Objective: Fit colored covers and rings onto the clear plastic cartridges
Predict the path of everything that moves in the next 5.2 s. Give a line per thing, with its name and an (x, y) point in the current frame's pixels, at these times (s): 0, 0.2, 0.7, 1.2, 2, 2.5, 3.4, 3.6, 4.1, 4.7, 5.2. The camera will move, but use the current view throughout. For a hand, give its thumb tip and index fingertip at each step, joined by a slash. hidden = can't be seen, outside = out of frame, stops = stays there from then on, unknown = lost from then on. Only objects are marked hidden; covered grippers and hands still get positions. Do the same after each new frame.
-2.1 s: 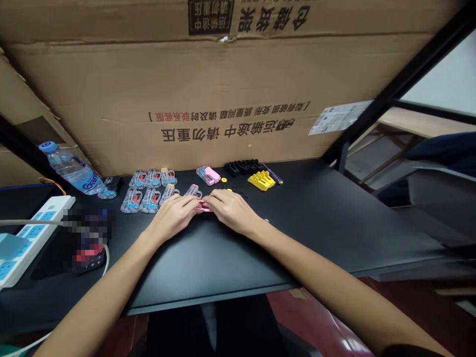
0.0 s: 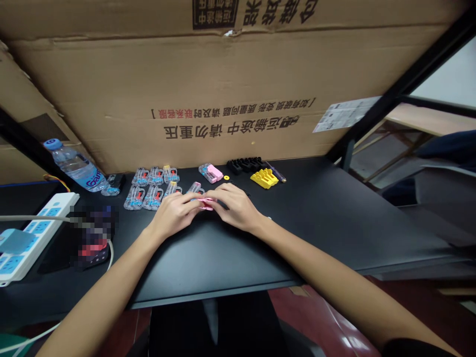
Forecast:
pink plastic cover: (207, 203) (206, 204) (207, 202) (207, 204) (206, 202) (204, 194) (217, 184) (215, 188) (217, 196) (217, 189) (220, 187)
clear cartridge with blue gears: (195, 188) (195, 188) (195, 188) (195, 188) (195, 188) (195, 188) (196, 196) (195, 197) (200, 201) (204, 211) (202, 196)
left hand: (200, 203)/(203, 207) (200, 203)/(203, 206) (203, 204)/(205, 204) (200, 204)/(203, 206) (198, 202)/(205, 204) (193, 198)/(198, 202) (196, 198)/(200, 192) (185, 198)/(198, 198) (199, 211)/(206, 199) (207, 222)/(210, 210) (203, 202)/(202, 194)
right hand: (208, 200)/(200, 196) (209, 200)/(200, 197) (207, 200)/(204, 196) (211, 201)/(196, 196) (208, 201)/(203, 193) (218, 189)/(210, 184) (217, 188)/(214, 179) (214, 192)/(211, 185) (218, 198)/(215, 194) (218, 194)/(208, 184) (214, 192)/(215, 189)

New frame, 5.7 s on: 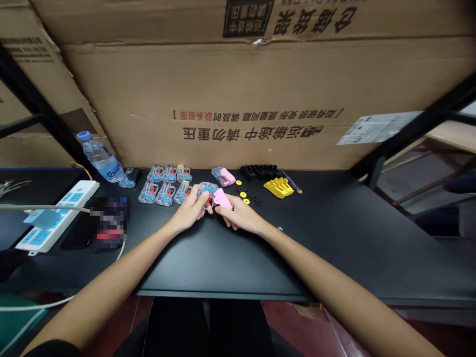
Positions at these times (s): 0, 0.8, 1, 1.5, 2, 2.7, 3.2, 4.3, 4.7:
pink plastic cover: (222, 200) (217, 203) (219, 203) (219, 205) (226, 185) (220, 189) (218, 200) (218, 177) (221, 177)
clear cartridge with blue gears: (207, 192) (208, 195) (210, 194) (209, 198) (214, 182) (208, 180) (212, 195) (211, 176) (214, 175)
left hand: (212, 191)/(209, 195) (210, 195)/(208, 199) (210, 194)/(208, 198) (212, 195)/(211, 200) (211, 196)/(208, 193) (204, 187)/(200, 197) (210, 201)/(203, 210) (205, 201)/(204, 208) (205, 201)/(204, 208)
right hand: (214, 210)/(213, 210) (212, 212)/(211, 210) (214, 212)/(210, 211) (215, 215)/(210, 212) (222, 188)/(221, 195) (222, 191)/(224, 202) (218, 193)/(220, 204) (216, 196)/(214, 180) (235, 182)/(231, 170)

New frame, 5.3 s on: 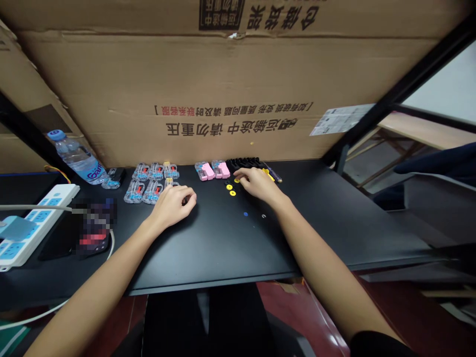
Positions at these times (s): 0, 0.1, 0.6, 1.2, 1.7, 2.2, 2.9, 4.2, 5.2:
clear cartridge with blue gears: (170, 184) (170, 184) (170, 184) (170, 184) (170, 184) (169, 193) (196, 198) hidden hidden
yellow plastic cover: (257, 179) (257, 179) (257, 179) (257, 179) (257, 179) hidden hidden (191, 191) (197, 193)
small yellow ring: (237, 180) (237, 180) (235, 181) (234, 182) (234, 182) (234, 174) (210, 198) (210, 198) (203, 193)
left hand: (193, 196)/(192, 204) (193, 196)/(192, 203) (185, 188)/(184, 195) (134, 195)/(136, 194) (143, 185)/(137, 182) (171, 187)/(174, 190) (194, 200)/(199, 203) (196, 196)/(195, 185) (192, 192)/(201, 195)
right hand: (242, 177)/(232, 176) (242, 177)/(233, 175) (236, 181)/(234, 183) (236, 182)/(233, 179) (234, 183)/(233, 181) (235, 175)/(233, 176) (234, 173)/(231, 174) (210, 200)/(209, 195) (204, 192)/(203, 193)

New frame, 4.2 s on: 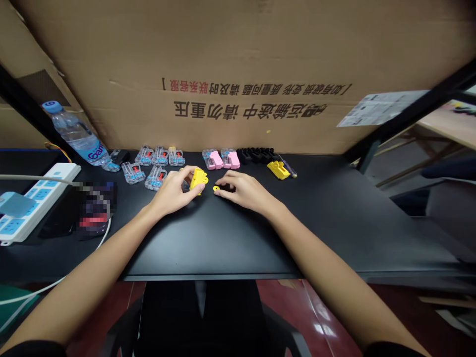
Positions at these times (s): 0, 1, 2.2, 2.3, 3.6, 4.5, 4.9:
yellow plastic cover: (198, 179) (201, 182) (204, 186) (203, 186) stops
yellow plastic cover: (278, 170) (278, 170) (278, 170) (278, 170) (273, 166) (237, 176) (237, 176)
small yellow ring: (216, 188) (210, 182) hidden hidden (209, 186) stops
left hand: (202, 185)/(202, 173) (198, 181)/(208, 185) (199, 186)/(207, 194) (199, 185)/(206, 193) (206, 186)/(206, 176) stops
right hand: (217, 191)/(216, 186) (212, 181)/(210, 183) (210, 187)/(211, 192) (209, 186)/(210, 191) (270, 168)/(266, 164) (241, 173)/(238, 174) (237, 174)/(234, 177)

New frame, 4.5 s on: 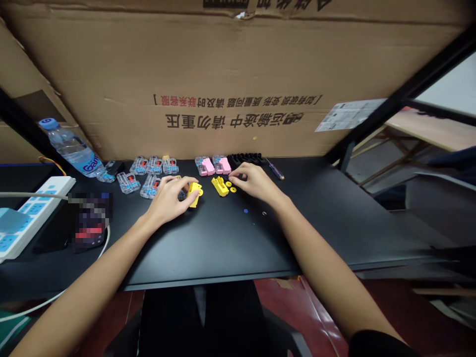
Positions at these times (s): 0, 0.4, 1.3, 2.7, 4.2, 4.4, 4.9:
clear cartridge with blue gears: (182, 195) (182, 195) hidden (193, 195) (188, 178) stops
yellow plastic cover: (195, 194) (195, 194) (197, 193) (210, 204) (209, 186) (206, 186) (204, 189)
left hand: (197, 190)/(198, 185) (196, 190)/(198, 185) (198, 187)/(194, 193) (192, 203)/(197, 192) (194, 177)/(187, 180) (195, 179)/(189, 180) (196, 181)/(191, 179)
right hand: (232, 178)/(229, 178) (228, 179)/(226, 182) (200, 190)/(201, 187) (206, 209)/(202, 203) (206, 181)/(209, 189) (203, 183)/(202, 186) (201, 185)/(198, 184)

